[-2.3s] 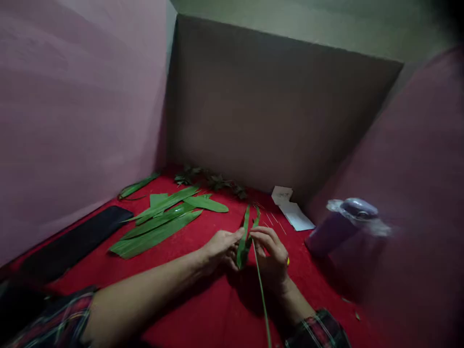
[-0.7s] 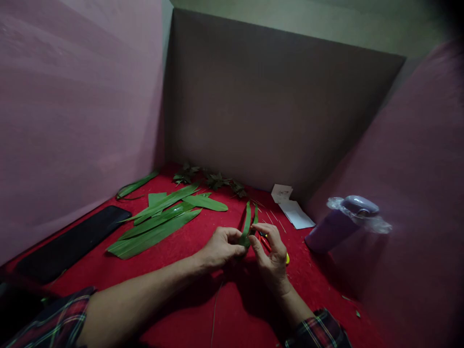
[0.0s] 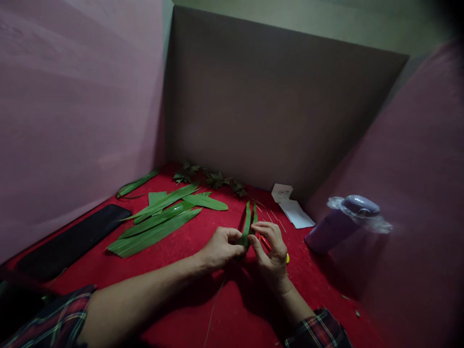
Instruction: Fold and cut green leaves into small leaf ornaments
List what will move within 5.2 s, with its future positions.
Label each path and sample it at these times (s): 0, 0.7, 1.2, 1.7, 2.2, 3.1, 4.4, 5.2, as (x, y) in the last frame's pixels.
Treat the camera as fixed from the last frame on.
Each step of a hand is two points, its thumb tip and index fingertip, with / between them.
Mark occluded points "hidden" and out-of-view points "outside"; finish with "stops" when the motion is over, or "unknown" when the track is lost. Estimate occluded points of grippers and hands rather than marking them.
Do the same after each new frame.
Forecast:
split green leaf with thin stem: (246, 240) (246, 239) (245, 237) (245, 237) (246, 237) (243, 233) stops
left hand: (251, 250)/(247, 247) (248, 250)/(245, 247) (250, 245)/(246, 245) (249, 245)/(246, 246) (248, 247)/(246, 247) (245, 234)/(242, 240) (238, 232)/(243, 233) (243, 234)/(245, 238)
right hand: (254, 236)/(253, 229) (255, 236)/(253, 228) (258, 235)/(255, 227) (253, 237)/(253, 238) (254, 237)/(254, 241) (249, 240)/(250, 244) (255, 233)/(255, 237) (254, 231)/(253, 238)

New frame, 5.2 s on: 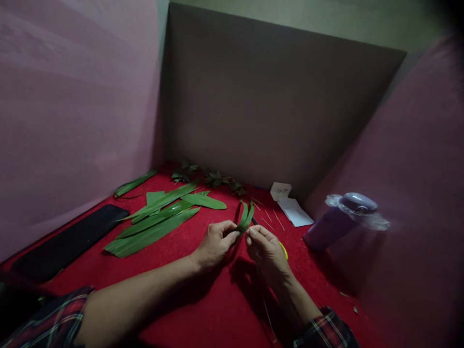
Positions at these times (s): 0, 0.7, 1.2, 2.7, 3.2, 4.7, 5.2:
split green leaf with thin stem: (242, 228) (241, 227) (242, 228) (241, 238) (243, 241) (241, 239) (241, 237)
left hand: (241, 233)/(243, 237) (238, 231)/(239, 236) (239, 234)/(240, 239) (245, 242)/(242, 243) (250, 247)/(246, 245) (248, 242)/(244, 239) (247, 238)/(243, 239)
right hand: (252, 229)/(251, 237) (249, 232)/(249, 235) (251, 230)/(250, 233) (251, 230)/(256, 227) (251, 233)/(256, 228) (255, 233)/(255, 236) (246, 238)/(244, 241)

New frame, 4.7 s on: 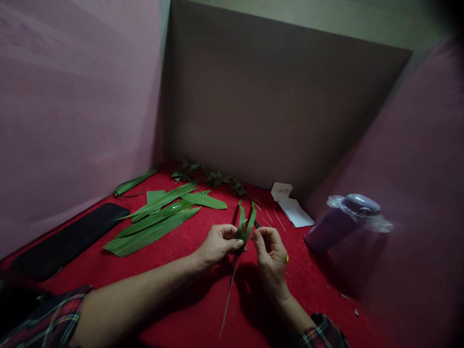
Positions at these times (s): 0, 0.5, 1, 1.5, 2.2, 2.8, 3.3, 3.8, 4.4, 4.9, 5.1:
split green leaf with thin stem: (242, 240) (242, 237) (244, 241) (245, 242) (246, 244) (246, 244) (241, 238) (233, 234) stops
left hand: (249, 243)/(245, 240) (248, 239)/(244, 239) (251, 247)/(242, 248) (253, 249)/(242, 251) (254, 250)/(245, 252) (252, 249)/(245, 251) (246, 239)/(240, 241) (238, 230)/(230, 231) stops
right hand: (256, 233)/(256, 236) (247, 238)/(245, 241) (251, 235)/(254, 225) (251, 236)/(253, 233) (251, 236)/(252, 231) (252, 235)/(253, 235) (256, 234)/(255, 236) (237, 241)/(242, 252) (233, 245)/(241, 249) (232, 244)/(243, 241) (233, 244)/(243, 239)

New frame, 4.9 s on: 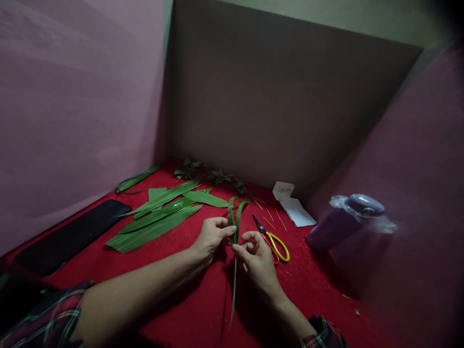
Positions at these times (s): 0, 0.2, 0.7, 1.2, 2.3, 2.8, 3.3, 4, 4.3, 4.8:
left hand: (241, 227)/(232, 230) (241, 228)/(234, 230) (241, 228)/(234, 230) (240, 228)/(231, 230) (240, 228)/(234, 232) (241, 229)/(242, 228) (244, 232)/(241, 233) (243, 231)/(238, 233) stops
right hand: (234, 243)/(244, 240) (234, 243)/(244, 237) (233, 242)/(243, 237) (233, 241)/(240, 237) (235, 236)/(235, 245) (242, 233)/(240, 241) (241, 235)/(241, 243) (241, 235)/(240, 243) (238, 236)/(238, 243) (236, 239)/(237, 243)

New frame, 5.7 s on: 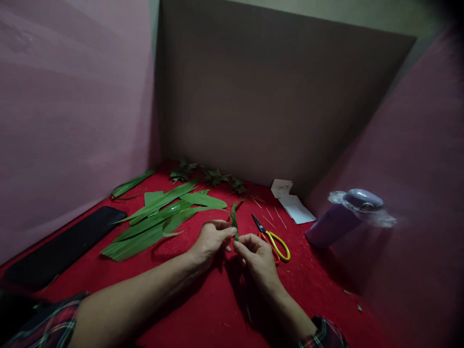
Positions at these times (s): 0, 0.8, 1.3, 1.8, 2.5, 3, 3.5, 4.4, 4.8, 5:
split green leaf with thin stem: (236, 233) (238, 230) (237, 231) (242, 238) (242, 241) (242, 235) (246, 239) stops
left hand: (243, 229)/(235, 234) (243, 231)/(235, 232) (244, 231)/(235, 235) (247, 237)/(239, 247) (244, 238)/(238, 241) (243, 235)/(238, 240) (244, 244)/(240, 248) (243, 244)/(241, 249) (239, 245)/(242, 249) (240, 245)/(243, 250)
right hand: (234, 241)/(238, 247) (238, 239)/(240, 248) (235, 239)/(239, 249) (245, 238)/(244, 239) (241, 248)/(239, 246) (250, 237)/(251, 227) (250, 233)/(251, 234) (249, 233)/(252, 239) stops

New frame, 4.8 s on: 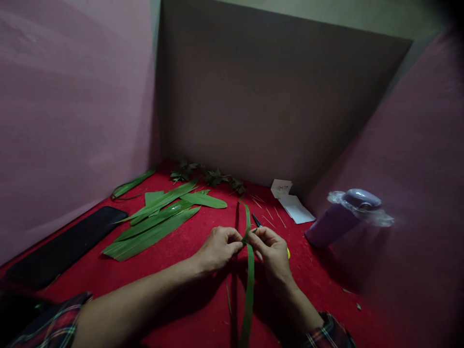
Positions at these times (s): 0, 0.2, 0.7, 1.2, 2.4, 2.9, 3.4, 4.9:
split green leaf with thin stem: (246, 240) (247, 240) (247, 239) (248, 240) (239, 231) (233, 233) (234, 234) (238, 235)
left hand: (240, 245)/(243, 248) (240, 244)/(244, 250) (245, 246)/(241, 248) (244, 249)/(243, 251) (236, 234)/(234, 237) (242, 230)/(233, 234) (244, 233)/(236, 237) (248, 235)/(239, 236)
right hand: (250, 233)/(252, 239) (250, 233)/(252, 238) (253, 231)/(252, 236) (252, 231)/(252, 238) (248, 237)/(241, 252) (235, 241)/(236, 245) (236, 242)/(238, 252) (237, 239)/(238, 249)

